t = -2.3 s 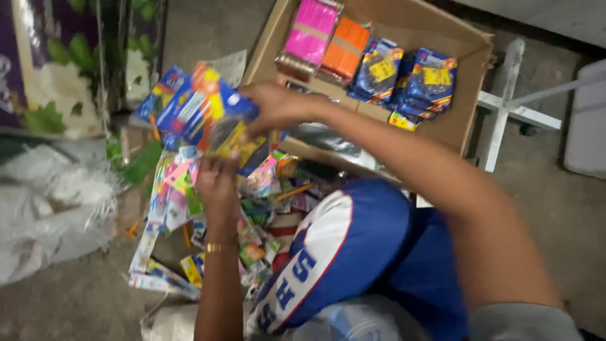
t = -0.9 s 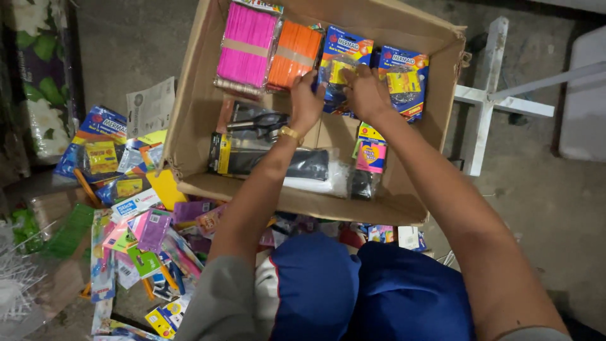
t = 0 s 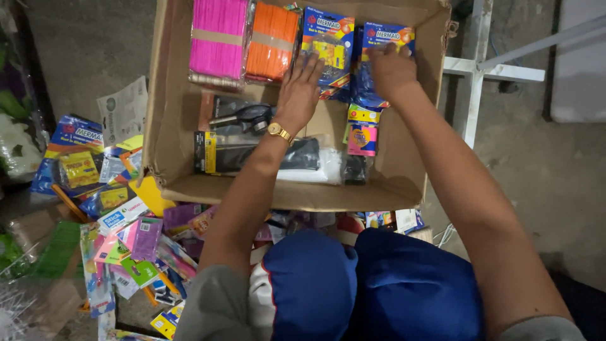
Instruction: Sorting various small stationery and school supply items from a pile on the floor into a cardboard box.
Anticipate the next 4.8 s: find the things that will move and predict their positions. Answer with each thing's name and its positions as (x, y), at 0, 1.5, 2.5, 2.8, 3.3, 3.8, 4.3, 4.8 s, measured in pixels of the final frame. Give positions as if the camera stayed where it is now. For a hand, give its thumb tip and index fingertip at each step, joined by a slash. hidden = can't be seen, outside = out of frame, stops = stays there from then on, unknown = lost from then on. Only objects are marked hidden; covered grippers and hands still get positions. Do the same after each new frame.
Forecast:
pack of blue craft sticks: hidden hidden (258, 214) (246, 239) (219, 238) (239, 236) (191, 189) (198, 142)
left hand: (317, 90)/(321, 59) (120, 292)/(124, 279) (254, 209)/(248, 205) (234, 245)/(235, 243) (196, 257)/(195, 258) (210, 257)/(213, 241) (189, 233)/(198, 208) (204, 194)/(205, 180)
right hand: (382, 77)/(369, 52) (253, 218)/(237, 192) (276, 217)/(275, 209) (271, 215)/(265, 206) (246, 242)/(240, 214) (255, 234)/(248, 209) (239, 222)/(241, 209) (240, 176)/(239, 166)

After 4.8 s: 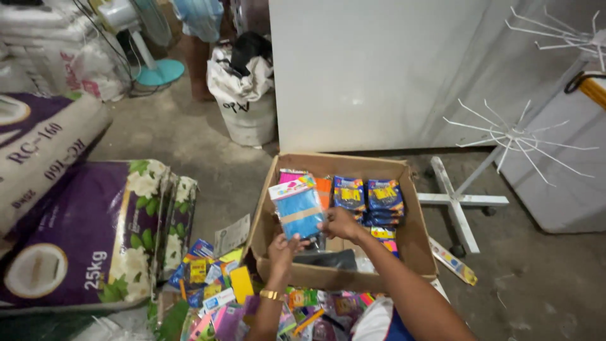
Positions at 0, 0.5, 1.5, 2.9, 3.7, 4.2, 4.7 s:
pack of blue craft sticks: (298, 208) (338, 190) (346, 197) stops
blue Mermaid steel scourer packs: (195, 266) (195, 266) (195, 266) (195, 266) (195, 266) (195, 266) (216, 253)
left hand: (298, 234)/(298, 232) (320, 219)/(318, 219) (337, 225)/(336, 206) (275, 242)/(278, 234) (234, 318)/(233, 310) (253, 289)/(230, 287) (211, 260)/(195, 261)
right hand: (317, 227)/(316, 225) (353, 207)/(358, 212) (356, 208)/(354, 202) (372, 216)/(370, 209) (266, 289)/(265, 287) (284, 281)/(288, 279) (278, 280)/(274, 278)

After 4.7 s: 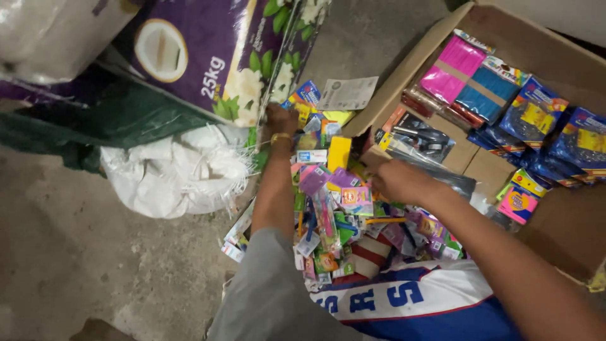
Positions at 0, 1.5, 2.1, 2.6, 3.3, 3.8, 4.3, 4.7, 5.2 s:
blue Mermaid steel scourer packs: (301, 104) (568, 106) (588, 120) (563, 124) stops
stack of pink sticky note packs: (520, 200) (520, 200) (520, 200) (520, 200) (520, 200) (513, 206) (559, 209) (593, 198) (599, 201)
left hand: (294, 109)/(277, 103) (531, 145)/(523, 131) (570, 131)/(557, 125) (530, 136)/(533, 127) (548, 175)/(543, 172) (514, 210)/(499, 189) (560, 211)/(562, 202) (592, 192)/(584, 193) (595, 211)/(586, 197)
right hand: (374, 183)/(367, 176) (589, 151)/(601, 150) (593, 146)/outside (566, 156)/(578, 135) outside outside outside outside outside

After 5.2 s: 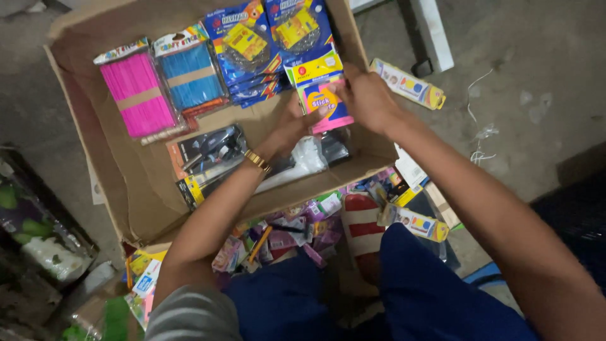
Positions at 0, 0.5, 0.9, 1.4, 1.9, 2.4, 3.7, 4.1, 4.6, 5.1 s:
stack of pink sticky note packs: (322, 94) (316, 98) (312, 93) (309, 96) (305, 94) (305, 116) hidden (313, 119) stops
red utility lighter pack with white back: (410, 169) (410, 169) (410, 169) (410, 169) (410, 169) (410, 169) (410, 169) (388, 143) (410, 142) (433, 128)
left hand: (324, 111)/(319, 92) (313, 101)/(314, 97) (315, 106)/(313, 97) (311, 108)/(309, 92) (283, 84)/(313, 90) (310, 125)/(308, 119) (371, 101)/(371, 94) (398, 130)/(396, 129) (406, 131)/(405, 120) (378, 130)/(376, 130)
right hand: (331, 87)/(339, 75) (334, 131)/(325, 66) (335, 120)/(316, 81) (325, 129)/(311, 83) (324, 118)/(313, 92) (332, 127)/(333, 116) (470, 129)/(466, 122) (383, 168)/(391, 145) (408, 164)/(418, 155) (447, 155)/(457, 147)

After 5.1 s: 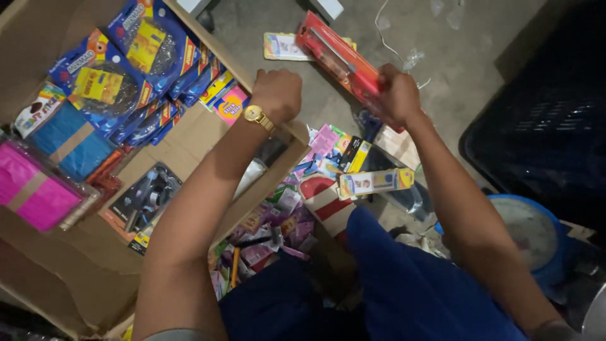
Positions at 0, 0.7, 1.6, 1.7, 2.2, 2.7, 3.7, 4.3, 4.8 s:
red utility lighter pack with white back: (348, 68) (277, 74) (193, 219) (196, 221) (198, 223) (202, 221) (205, 217) stops
black can opener in gray and orange pack: (142, 201) (142, 201) (142, 201) (142, 201) (142, 201) (142, 201) (175, 172) (188, 151) (198, 143)
left hand: (289, 96)/(290, 96) (284, 75)/(284, 33) (188, 243)/(177, 224) (187, 242)/(178, 226) (189, 235)/(171, 212) (179, 229)/(172, 210) (158, 194)/(157, 182) (175, 175)/(168, 164) (200, 214)/(192, 203)
right hand: (374, 90)/(380, 78) (346, 57)/(343, 57) (217, 206)/(195, 197) (221, 206)/(199, 202) (221, 211)/(186, 184) (214, 206)/(215, 188) (208, 200)/(213, 188) (213, 196)/(209, 186) (233, 198)/(214, 179)

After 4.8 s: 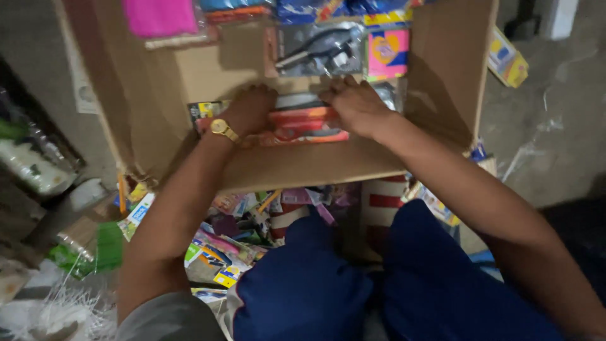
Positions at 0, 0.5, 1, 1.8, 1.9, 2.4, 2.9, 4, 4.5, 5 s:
pack of black cable ties: hidden (449, 196) (449, 196) (459, 209) (470, 205) (533, 147) (586, 87) (264, 94) (261, 82) (264, 73)
left hand: (269, 119)/(269, 103) (275, 97)/(263, 51) (559, 167)/(558, 163) (471, 179)/(466, 175) (506, 175)/(509, 167) outside outside (194, 78)/(194, 76) (209, 86)/(200, 65) (218, 94)/(205, 61)
right hand: (329, 128)/(322, 97) (464, 93)/(467, 62) (530, 146)/(541, 132) (476, 191)/(476, 181) (489, 197)/(487, 188) (517, 203)/(518, 194) (596, 183)/outside (319, 106)/(317, 68) (327, 95)/(314, 64) (314, 101)/(311, 79)

